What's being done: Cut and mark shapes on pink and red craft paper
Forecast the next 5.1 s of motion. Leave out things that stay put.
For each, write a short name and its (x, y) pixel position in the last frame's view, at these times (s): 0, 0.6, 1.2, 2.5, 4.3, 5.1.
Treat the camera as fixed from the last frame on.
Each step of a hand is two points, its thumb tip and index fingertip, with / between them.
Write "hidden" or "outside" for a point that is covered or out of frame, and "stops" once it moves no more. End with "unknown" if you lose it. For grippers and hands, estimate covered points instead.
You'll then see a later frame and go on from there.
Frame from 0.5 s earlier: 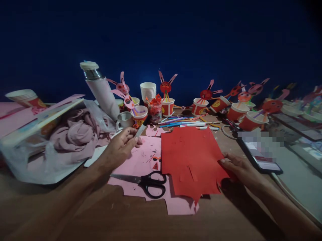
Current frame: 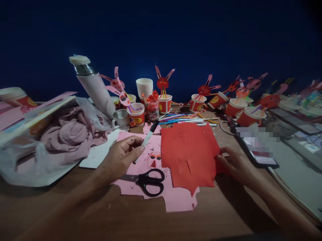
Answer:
white marker pen: (146, 141) (181, 179) (205, 184) (229, 141) (213, 176) (208, 171)
black marker cap: (154, 125) (181, 150) (184, 156) (151, 129) (156, 131) (156, 131)
left hand: (148, 147)/(148, 146) (188, 176)/(181, 179) (187, 160)/(182, 164) (154, 129)/(158, 127) (185, 192)/(184, 175) (184, 187)/(181, 178)
right hand: (216, 154)/(216, 156) (197, 165)/(186, 155) (193, 173)/(185, 169) (220, 143)/(213, 144) (199, 174)/(198, 172) (194, 171)/(192, 169)

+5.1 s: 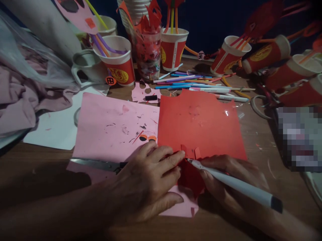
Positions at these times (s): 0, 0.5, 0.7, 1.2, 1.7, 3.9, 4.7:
white marker pen: (234, 184) (230, 181) (230, 182) (233, 193) (244, 189) (235, 189) (239, 190)
right hand: (205, 174)/(203, 172) (200, 174)/(197, 171) (200, 176)/(197, 175) (201, 180)/(197, 178) (209, 172)/(207, 173) (201, 174)/(200, 172) (203, 176)/(201, 172)

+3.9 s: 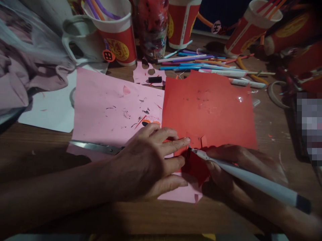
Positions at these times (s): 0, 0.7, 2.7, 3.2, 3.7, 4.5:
white marker pen: (249, 179) (254, 180) (301, 218) (315, 188) (309, 166) (244, 163)
left hand: (186, 180)/(181, 162) (186, 180)/(182, 162) (173, 159)/(188, 159) (173, 158)/(189, 156) (205, 178)/(201, 158) (206, 182)/(199, 162)
right hand: (209, 162)/(208, 160) (212, 164)/(209, 159) (294, 219)/(279, 218) (252, 159)/(251, 152) (253, 149)/(256, 156) (224, 165)/(214, 149)

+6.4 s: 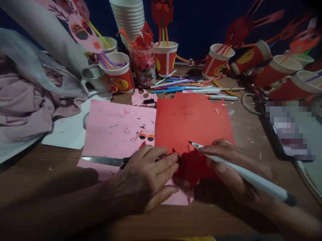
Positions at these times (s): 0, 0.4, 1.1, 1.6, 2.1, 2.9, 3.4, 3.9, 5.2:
white marker pen: (241, 171) (225, 170) (216, 169) (214, 168) (216, 172) (214, 170) stops
right hand: (214, 164)/(202, 154) (203, 161)/(205, 165) (196, 163)/(196, 162) (195, 165)/(194, 163) (196, 166)/(196, 167) (195, 164)/(195, 164) (193, 165)/(195, 164) (194, 162)/(195, 164) (192, 163)/(193, 162)

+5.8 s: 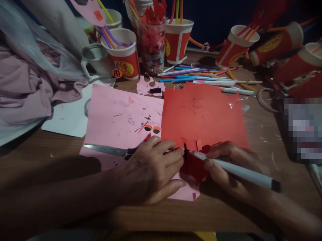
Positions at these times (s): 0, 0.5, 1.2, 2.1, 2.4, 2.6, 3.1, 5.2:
white marker pen: (232, 169) (235, 170) (238, 172) (232, 169) (261, 153) (271, 139) (296, 139) (269, 152)
left hand: (185, 184)/(184, 162) (182, 176)/(185, 163) (184, 175)/(186, 163) (183, 176)/(185, 163) (182, 176)/(184, 163) (182, 177)/(184, 165) (196, 206)/(199, 188) (212, 218)/(201, 178)

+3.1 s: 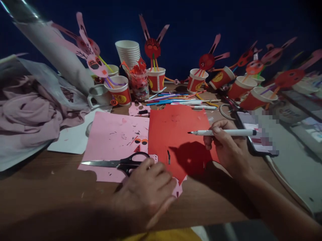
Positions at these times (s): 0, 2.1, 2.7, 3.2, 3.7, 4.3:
white marker pen: (222, 133) (212, 143) (194, 146) (194, 151) (241, 148) (197, 164)
left hand: (175, 194)/(178, 183) (194, 212)/(184, 180) (198, 213)/(184, 179) (194, 212)/(183, 179) (195, 216)/(184, 185) (197, 216)/(186, 179)
right hand: (213, 127)/(214, 131) (198, 158)/(193, 138) (187, 162)/(182, 147) (188, 166)/(182, 149) (216, 144)/(211, 138) (193, 162)/(184, 163)

